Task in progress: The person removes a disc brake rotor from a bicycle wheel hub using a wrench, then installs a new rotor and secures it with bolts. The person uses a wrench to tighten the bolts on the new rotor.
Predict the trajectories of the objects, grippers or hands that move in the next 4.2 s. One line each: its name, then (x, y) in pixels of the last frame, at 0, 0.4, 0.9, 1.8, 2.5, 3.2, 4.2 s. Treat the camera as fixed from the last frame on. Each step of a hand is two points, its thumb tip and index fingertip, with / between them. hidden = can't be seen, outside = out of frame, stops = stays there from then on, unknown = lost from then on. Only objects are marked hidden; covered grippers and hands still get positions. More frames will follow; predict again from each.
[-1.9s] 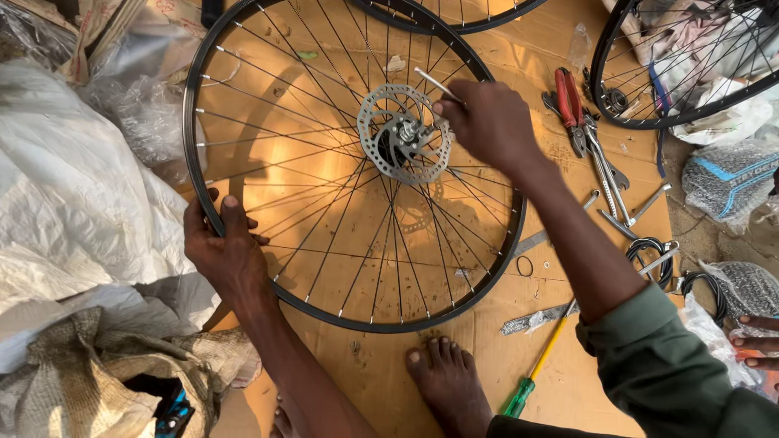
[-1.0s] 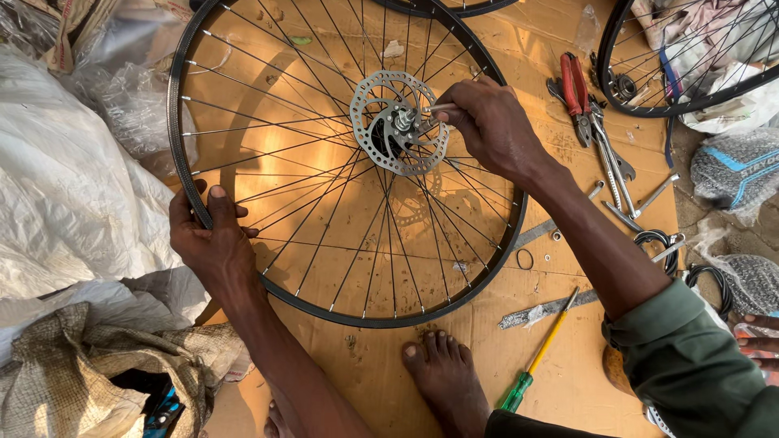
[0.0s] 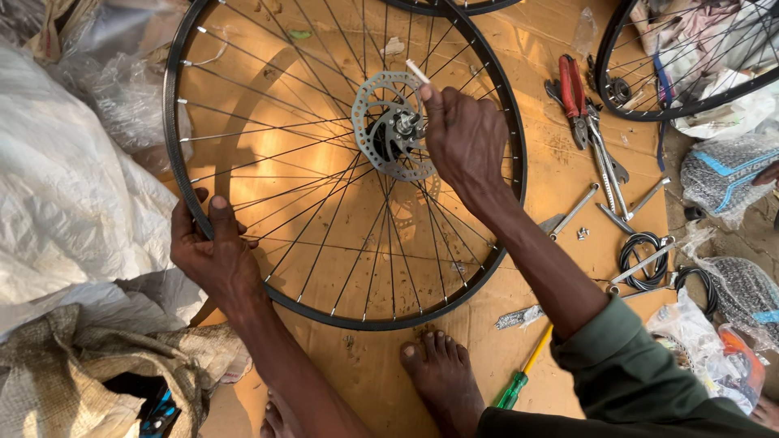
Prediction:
black spoked bicycle wheel with disc rotor: (372, 135) (346, 179) (350, 177) (348, 178) stops
metal T-handle socket wrench: (424, 88) (387, 156) (406, 141) (380, 156) (413, 168) (393, 147) (365, 136)
left hand: (220, 183)/(205, 187) (211, 233)/(200, 226) (219, 232)/(205, 225) (217, 230)/(207, 225) (216, 244)/(205, 236) (219, 227)/(209, 221) (219, 227)/(212, 226)
right hand: (428, 77)/(448, 125) (384, 170)/(408, 185) (412, 144)/(418, 143) (388, 163)/(415, 157) (424, 137)/(430, 136) (399, 146)/(397, 141) (365, 137)/(394, 142)

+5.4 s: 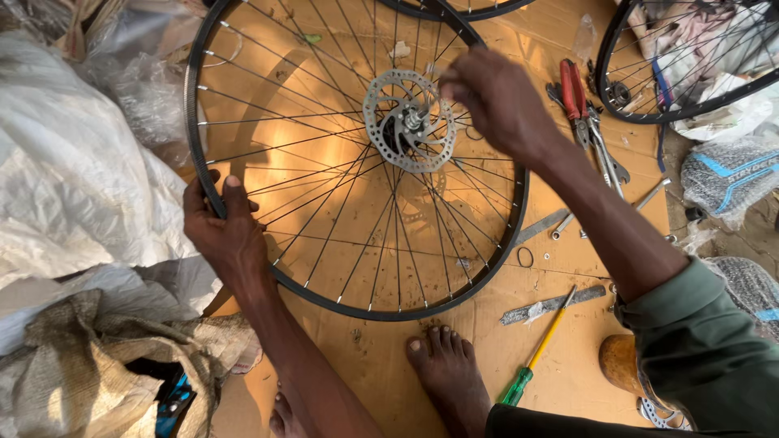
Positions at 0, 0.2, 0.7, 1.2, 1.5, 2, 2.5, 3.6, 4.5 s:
metal T-handle socket wrench: (443, 97) (435, 110) (429, 122) (417, 77) (424, 83) (435, 106) (440, 136) (436, 125) (423, 135)
right hand: (443, 89)/(451, 88) (440, 111)/(450, 108) (433, 117)/(426, 107) (419, 83)/(442, 113) (426, 92)/(424, 73) (485, 121)/(420, 79) (430, 366)/(435, 358) (435, 140)/(448, 107) (418, 148)/(412, 116)

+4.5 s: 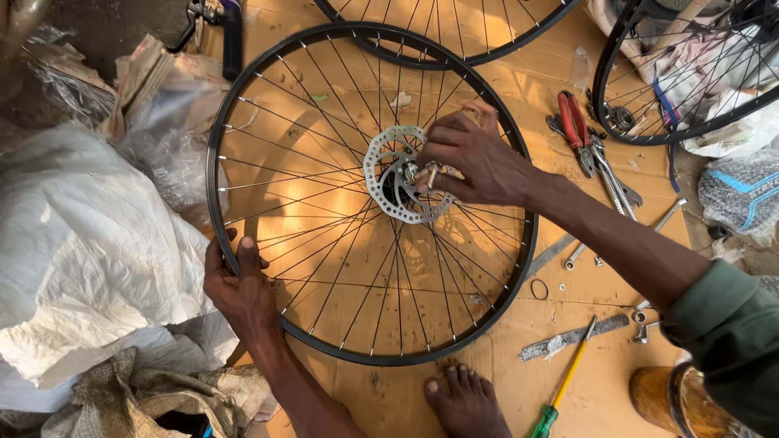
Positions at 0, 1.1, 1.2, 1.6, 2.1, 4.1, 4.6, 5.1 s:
black spoked bicycle wheel with disc rotor: (389, 183) (391, 176) (390, 177) (397, 187) (399, 187) outside stops
metal T-handle socket wrench: (428, 178) (422, 182) (404, 181) (571, 218) hidden (565, 238) stops
black spoked bicycle wheel with bare hub: (700, 51) (700, 51) (700, 51) (700, 51) (700, 51) (747, 45) (765, 46) outside
left hand: (249, 234)/(237, 229) (251, 221)/(238, 219) (251, 219)/(243, 221) (236, 221)/(230, 221) (222, 181)/(227, 208) (441, 183)/(415, 163) (448, 176)/(423, 159) (450, 178)/(427, 161)
right hand: (425, 191)/(417, 161) (442, 180)/(432, 178) (424, 184)/(417, 182) (573, 205)/(577, 217) (509, 173)/(515, 181) outside unknown

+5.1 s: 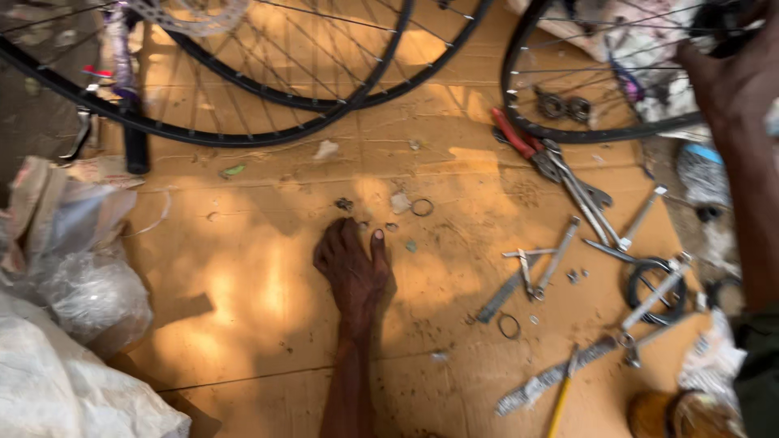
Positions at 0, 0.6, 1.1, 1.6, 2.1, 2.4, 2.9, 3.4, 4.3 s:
black spoked bicycle wheel with disc rotor: (201, 24) (201, 24) (201, 24) (201, 24) (201, 24) (201, 24) outside outside (389, 44)
black spoked bicycle wheel with bare hub: (706, 27) (598, 142) (506, 226) (316, 293) (299, 287) (297, 297) stops
black spoked bicycle wheel with disc rotor: (323, 22) (323, 22) (323, 22) (323, 22) (323, 22) (323, 22) outside outside (486, 17)
left hand: (378, 237)/(352, 222) (375, 241)/(408, 223) (300, 289)/(316, 274) outside/(46, 434) (49, 420)/(1, 425) (135, 312)/(124, 297) (180, 292)/(175, 290) (176, 312)/(166, 297) (439, 71)/(318, 11)
right hand: (671, 62)/(747, 5) (565, 165)/(582, 171) (466, 268)/(473, 275) outside/(317, 437) outside (492, 103)/(471, 79) outside unknown

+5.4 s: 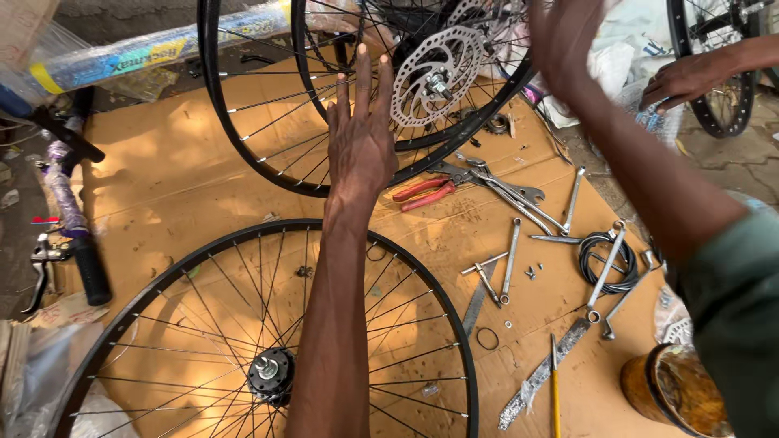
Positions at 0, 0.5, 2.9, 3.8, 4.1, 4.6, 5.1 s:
black spoked bicycle wheel with disc rotor: (408, 75) (415, 63) (509, 107) (493, 189) stops
black spoked bicycle wheel with bare hub: (273, 375) (273, 375) (273, 375) (248, 310) (244, 292) (234, 294) (241, 293)
black spoked bicycle wheel with disc rotor: (420, 30) (400, 211) stops
left hand: (365, 132)/(383, 58) outside (317, 112)/(300, 91) outside outside outside outside
right hand: (470, 69)/outside (407, 108)/(445, 38) (546, 60)/(551, 53) (423, 201)/(407, 220) (464, 246)/(461, 240) outside outside

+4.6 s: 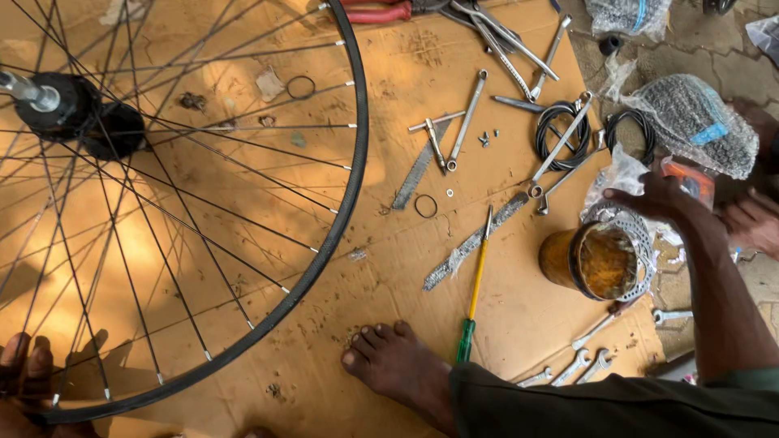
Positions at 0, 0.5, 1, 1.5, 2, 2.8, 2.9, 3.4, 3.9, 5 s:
black spoked bicycle wheel with bare hub: (79, 118) (90, 117) (93, 117) (87, 115) (97, 111) (62, 122) stops
silver disc brake rotor: (623, 249) (623, 249) (631, 228) (643, 235) (672, 213) (331, 117) (299, 117) (312, 117) (232, 99) (317, 154)
silver disc brake rotor: (626, 253) (626, 253) (636, 234) (650, 242) (676, 221) (338, 120) (305, 120) (321, 125) (505, 23) hidden
thin white plastic tie strip: hidden hidden hidden hidden hidden hidden (404, 176) (487, 334) stops
left hand: (47, 358)/(17, 346) (57, 353)/(25, 339) (55, 356)/(25, 344) (45, 360)/(20, 347) outside (242, 154)/(252, 135) (216, 167)/(222, 145) (235, 165)/(241, 161) (150, 193)/(186, 177) (108, 213)/(192, 129)
right hand: (370, 365)/(366, 356) (368, 363)/(362, 353) (367, 364)/(362, 354) (367, 362)/(362, 354) (372, 361)/(364, 348) (433, 162)/(422, 144) (437, 176)/(426, 163) (423, 180)/(413, 147) (521, 79)/(536, 76) (385, 148)/(367, 153)

